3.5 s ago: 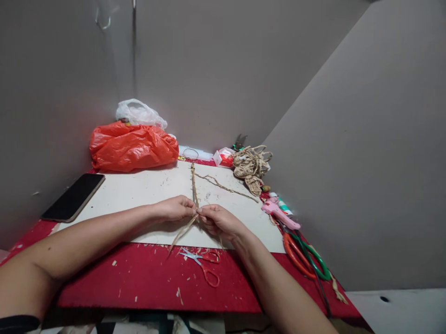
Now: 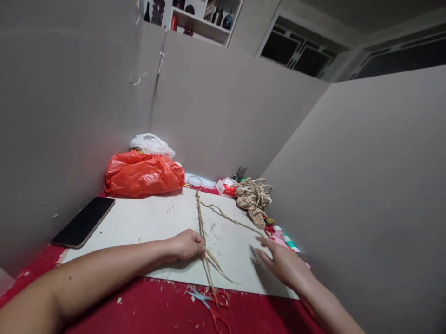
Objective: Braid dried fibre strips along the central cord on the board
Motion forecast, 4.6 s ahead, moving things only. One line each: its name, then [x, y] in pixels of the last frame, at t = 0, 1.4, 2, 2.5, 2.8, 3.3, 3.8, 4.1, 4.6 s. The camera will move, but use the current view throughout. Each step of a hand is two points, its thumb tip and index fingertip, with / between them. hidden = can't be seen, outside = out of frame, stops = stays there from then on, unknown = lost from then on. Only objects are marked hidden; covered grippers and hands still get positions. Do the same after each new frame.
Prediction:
braided fibre cord: [201, 226] [201, 230] [197, 211] [194, 198] [200, 229] [198, 222] [202, 224] [197, 222] [196, 216]
wide dried fibre strip: hidden hidden hidden hidden [162, 169] [212, 270] [220, 308] [213, 306] [200, 323]
orange plastic bag of fibre strips: [144, 174] [144, 183] [145, 185] [146, 184] stops
right hand: [254, 243]/[255, 244] [167, 189]/[161, 187] [152, 189]/[149, 184] [153, 184]/[151, 185] [170, 171]/[172, 171] [204, 219]/[210, 223] [215, 250]/[216, 252] [206, 249]/[210, 252] [197, 260]/[202, 259]

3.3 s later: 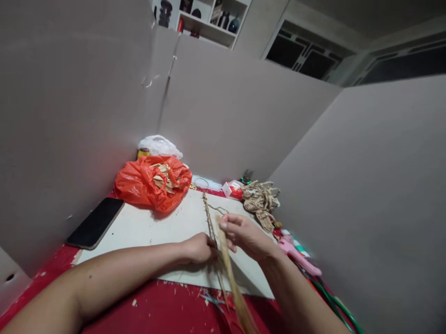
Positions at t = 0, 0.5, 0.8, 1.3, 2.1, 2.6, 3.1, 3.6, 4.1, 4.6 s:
wide dried fibre strip: [231, 276] [248, 325] [239, 326] outside outside outside outside [245, 328] [245, 332] [235, 318]
left hand: [220, 256]/[227, 261] [226, 255]/[217, 262] [223, 250]/[215, 259] [214, 244]/[213, 250] [215, 237]/[213, 246] [216, 237]/[214, 246] [215, 236]/[214, 243] [211, 234]/[211, 241] [214, 235]/[213, 243] [214, 234]/[212, 242]
right hand: [221, 223]/[225, 228] [232, 256]/[232, 258] [222, 254]/[225, 257] [213, 265]/[216, 264] [216, 270]/[214, 273] [213, 268]/[216, 271] [217, 273]/[213, 274] [218, 264]/[220, 264] [218, 270]/[219, 265] [219, 261]/[218, 266]

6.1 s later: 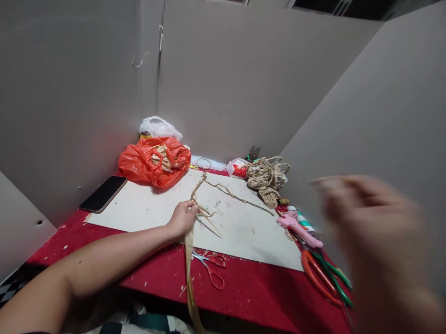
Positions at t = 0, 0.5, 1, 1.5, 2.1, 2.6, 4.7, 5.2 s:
braided fibre cord: [196, 190] [194, 191] [197, 196] [208, 197] [207, 198] [208, 199] [197, 201] [201, 200]
wide dried fibre strip: [189, 278] [245, 244] [259, 213] stops
black smartphone: [104, 194] [104, 194] [104, 194] [104, 194] [104, 194] [104, 194] [70, 235] [60, 251]
left hand: [199, 206]/[199, 213] [198, 207]/[198, 214] [202, 210]/[203, 216] [209, 211]/[202, 215] [210, 212]/[206, 221] [209, 216]/[211, 225] [172, 219]/[151, 201] unknown

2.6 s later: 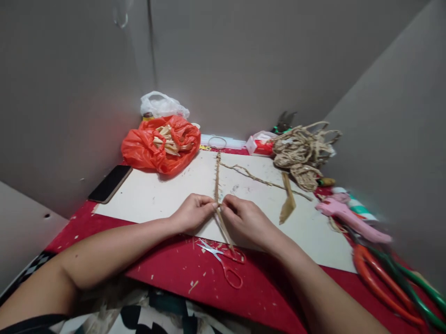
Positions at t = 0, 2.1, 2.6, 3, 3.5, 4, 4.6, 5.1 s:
braided fibre cord: [217, 186] [204, 189] [208, 187] [212, 186] [217, 184] [216, 184] [214, 186] [214, 188]
black smartphone: [111, 184] [74, 229] [62, 246] [32, 252] hidden hidden hidden hidden
left hand: [218, 206]/[222, 215] [176, 209]/[153, 190] unknown
right hand: [222, 205]/[225, 214] [65, 236]/[91, 193] [49, 260]/[80, 206] [128, 165]/[136, 170] [211, 202]/[209, 212] [212, 205]/[221, 220] [210, 208]/[218, 221] [210, 209]/[223, 224]

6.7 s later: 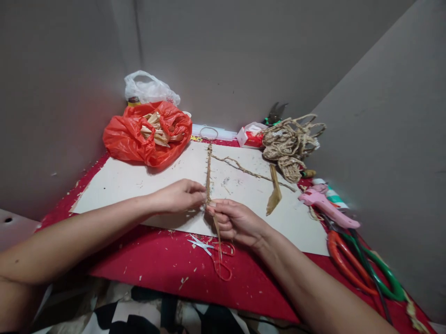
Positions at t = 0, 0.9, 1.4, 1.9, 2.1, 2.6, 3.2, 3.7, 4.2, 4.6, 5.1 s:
braided fibre cord: [208, 178] [209, 177] [205, 178] [205, 177] [203, 178] [197, 171] stops
wide dried fibre strip: [275, 191] [275, 191] [275, 191] [265, 196] [259, 199] [221, 256] [206, 265] [213, 254] [223, 270] [219, 248] [208, 249]
left hand: [206, 196]/[210, 200] [215, 202]/[208, 207] [211, 198]/[203, 203] [211, 200]/[203, 205] [208, 200]/[201, 204] [203, 194]/[198, 197] [202, 188]/[197, 193] [198, 187]/[195, 193] [198, 186]/[196, 192] [199, 187]/[195, 191] [196, 183]/[194, 190]
right hand: [209, 207]/[216, 214] [208, 206]/[206, 219] [237, 200]/[231, 204] [267, 171]/[270, 174] [248, 167]/[253, 170] [205, 225]/[216, 232] [194, 218]/[204, 234] [204, 210]/[210, 220] [197, 212]/[199, 224] [206, 211]/[205, 217] [204, 209]/[212, 213]

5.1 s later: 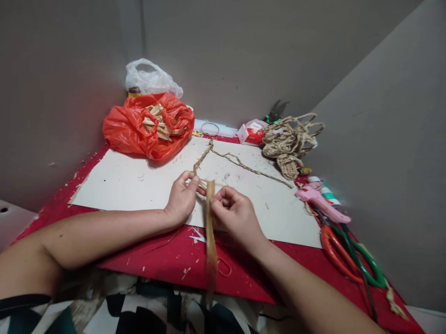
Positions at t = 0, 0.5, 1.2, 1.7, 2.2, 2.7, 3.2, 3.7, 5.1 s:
braided fibre cord: [199, 161] [201, 163] [202, 163] [202, 164] [203, 164] [206, 163] [201, 163] [201, 163] [206, 171]
wide dried fibre strip: [210, 241] [195, 256] [196, 263] [197, 260] [197, 260] [212, 255] [270, 197] [214, 240] [292, 201]
left hand: [200, 177]/[197, 183] [203, 181]/[200, 188] [204, 181]/[201, 188] [206, 183]/[202, 189] [208, 184]/[204, 191] [209, 185]/[204, 191] [204, 182]/[200, 189] [203, 182]/[199, 189] [214, 186]/[208, 193]
right hand: [208, 202]/[216, 206] [199, 206]/[204, 209] [202, 210]/[207, 216] [202, 208]/[205, 218] [203, 209]/[207, 223] [207, 207]/[212, 220] [368, 158]/[350, 170] unknown

